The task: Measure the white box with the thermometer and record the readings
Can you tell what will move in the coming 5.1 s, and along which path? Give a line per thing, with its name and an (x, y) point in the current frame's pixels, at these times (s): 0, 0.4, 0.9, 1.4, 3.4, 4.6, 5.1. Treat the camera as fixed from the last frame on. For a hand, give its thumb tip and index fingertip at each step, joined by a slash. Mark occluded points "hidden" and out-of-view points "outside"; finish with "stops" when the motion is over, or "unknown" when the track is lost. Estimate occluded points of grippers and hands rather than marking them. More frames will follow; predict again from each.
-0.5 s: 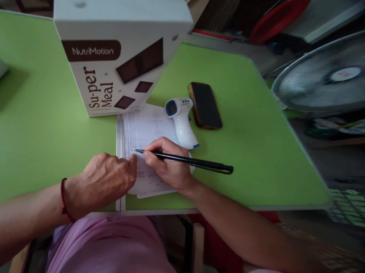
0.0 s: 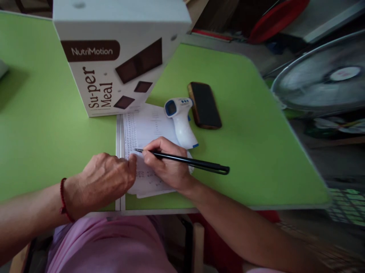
white NutriMotion Super Meal box: (118, 64) (118, 64) (118, 64) (118, 64) (112, 65) (133, 82) (133, 82)
white and blue infrared thermometer: (181, 120) (181, 120) (181, 120) (181, 120) (179, 117) (157, 153) (156, 155)
black pen: (183, 160) (185, 160) (187, 158) (188, 158) (150, 148) stops
left hand: (120, 168)/(128, 164) (119, 168)/(127, 164) (119, 168)/(128, 163) (118, 168)/(129, 161) (106, 103)/(102, 91) (116, 119)/(110, 98) (119, 117)/(116, 104)
right hand: (144, 151)/(147, 156) (144, 152)/(147, 157) (149, 149)/(150, 155) (148, 150)/(151, 156) (170, 127)/(181, 114) (142, 163)/(143, 157) (137, 166)/(135, 158)

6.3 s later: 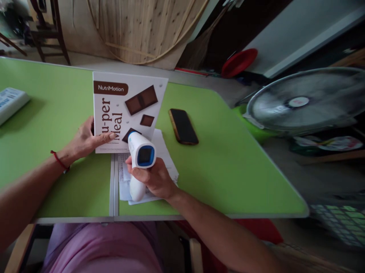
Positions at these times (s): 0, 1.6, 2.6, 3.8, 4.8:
white NutriMotion Super Meal box: (127, 113) (127, 114) (118, 103) stops
white and blue infrared thermometer: (140, 162) (144, 162) (163, 138) (163, 142) (163, 142)
black pen: (144, 162) (144, 162) (144, 162) (171, 174) (169, 177)
left hand: (116, 137)/(114, 126) (114, 135)/(107, 123) (94, 123)/(72, 103) (120, 181)/(127, 175) (118, 181)/(125, 181)
right hand: (128, 170)/(134, 173) (132, 171)/(137, 169) (159, 141)/(166, 137) (137, 165)/(135, 162) (131, 165)/(133, 169)

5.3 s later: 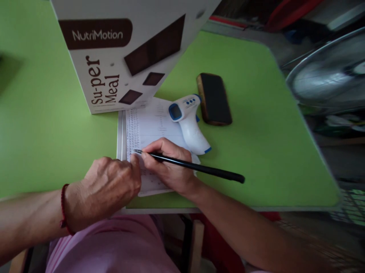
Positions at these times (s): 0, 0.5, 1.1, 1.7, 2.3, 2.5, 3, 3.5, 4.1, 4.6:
white NutriMotion Super Meal box: (127, 53) (127, 53) (127, 53) (127, 53) (127, 53) (127, 53) (127, 53) (127, 53) (127, 53) (120, 52)
black pen: (190, 165) (191, 165) (193, 164) (193, 165) (196, 164) (196, 163) (196, 163) (194, 164) (166, 149) (161, 137)
left hand: (124, 170)/(133, 167) (125, 172)/(132, 165) (126, 172)/(133, 163) (129, 170)/(131, 165) (129, 171)/(131, 167) (129, 171)/(131, 166) (128, 171)/(131, 165) (129, 171)/(132, 164) (141, 170)/(130, 166) (112, 103)/(100, 72)
right hand: (141, 153)/(144, 157) (142, 153)/(145, 157) (144, 151)/(147, 155) (144, 153)/(149, 157) (147, 151)/(151, 155) (148, 152)/(152, 156) (147, 152)/(150, 155) (146, 151)/(150, 155) (164, 133)/(152, 125) (164, 128)/(168, 120)

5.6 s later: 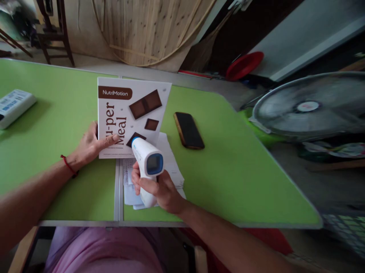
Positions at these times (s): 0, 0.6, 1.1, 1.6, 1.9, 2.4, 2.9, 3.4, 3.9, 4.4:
white NutriMotion Super Meal box: (131, 118) (132, 118) (132, 117) (133, 118) (133, 119) (133, 118) (124, 110) (116, 101) (121, 103) (121, 103)
white and blue infrared thermometer: (148, 169) (144, 171) (146, 171) (147, 171) (146, 171) (146, 172) (160, 162) (168, 142) (168, 146) (168, 146)
left hand: (116, 140)/(112, 123) (122, 142)/(122, 127) (124, 142)/(122, 128) (125, 143)/(122, 128) (124, 143)/(121, 127) (121, 141)/(117, 126) unknown
right hand: (135, 182)/(134, 175) (129, 183)/(131, 176) (132, 181)/(133, 181) (132, 181)/(133, 182) (133, 181)/(133, 181) (133, 181)/(132, 177) (144, 173)/(143, 169) (162, 147)/(166, 144) (160, 148)/(158, 145) (160, 155)/(150, 143)

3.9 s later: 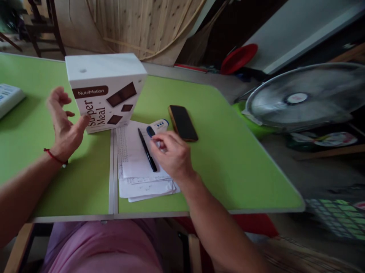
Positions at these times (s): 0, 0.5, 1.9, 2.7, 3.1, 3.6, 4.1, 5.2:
black pen: (148, 150) (150, 147) (168, 173) (170, 170) (170, 170) (171, 169) (172, 170) (173, 166)
left hand: (92, 117)/(77, 92) (135, 195)/(133, 188) (135, 208)/(135, 210) (135, 206)/(135, 209) (135, 207)/(135, 209) (135, 205)/(134, 208) stops
right hand: (152, 141)/(151, 139) (153, 148)/(143, 137) (134, 166)/(138, 169) (135, 164)/(140, 167) (135, 165)/(140, 169) (137, 165)/(141, 167) (137, 165)/(142, 168) (139, 163)/(146, 167)

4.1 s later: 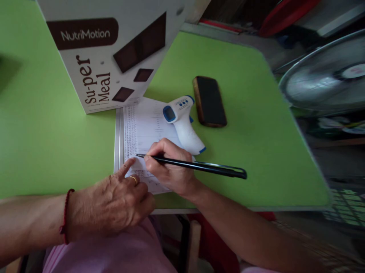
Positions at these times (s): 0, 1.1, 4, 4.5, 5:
white NutriMotion Super Meal box: (114, 52) (114, 52) (126, 77) (127, 76) (126, 74)
white and blue infrared thermometer: (182, 122) (182, 122) (151, 160) (145, 155) (145, 155)
left hand: (141, 203)/(138, 206) (139, 201)/(138, 204) (104, 104)/(99, 90) (106, 100)/(102, 89) (107, 100)/(106, 92)
right hand: (145, 156)/(151, 160) (149, 154)/(157, 160) (138, 178)/(136, 168) (132, 171)/(135, 162) (134, 172)/(131, 161)

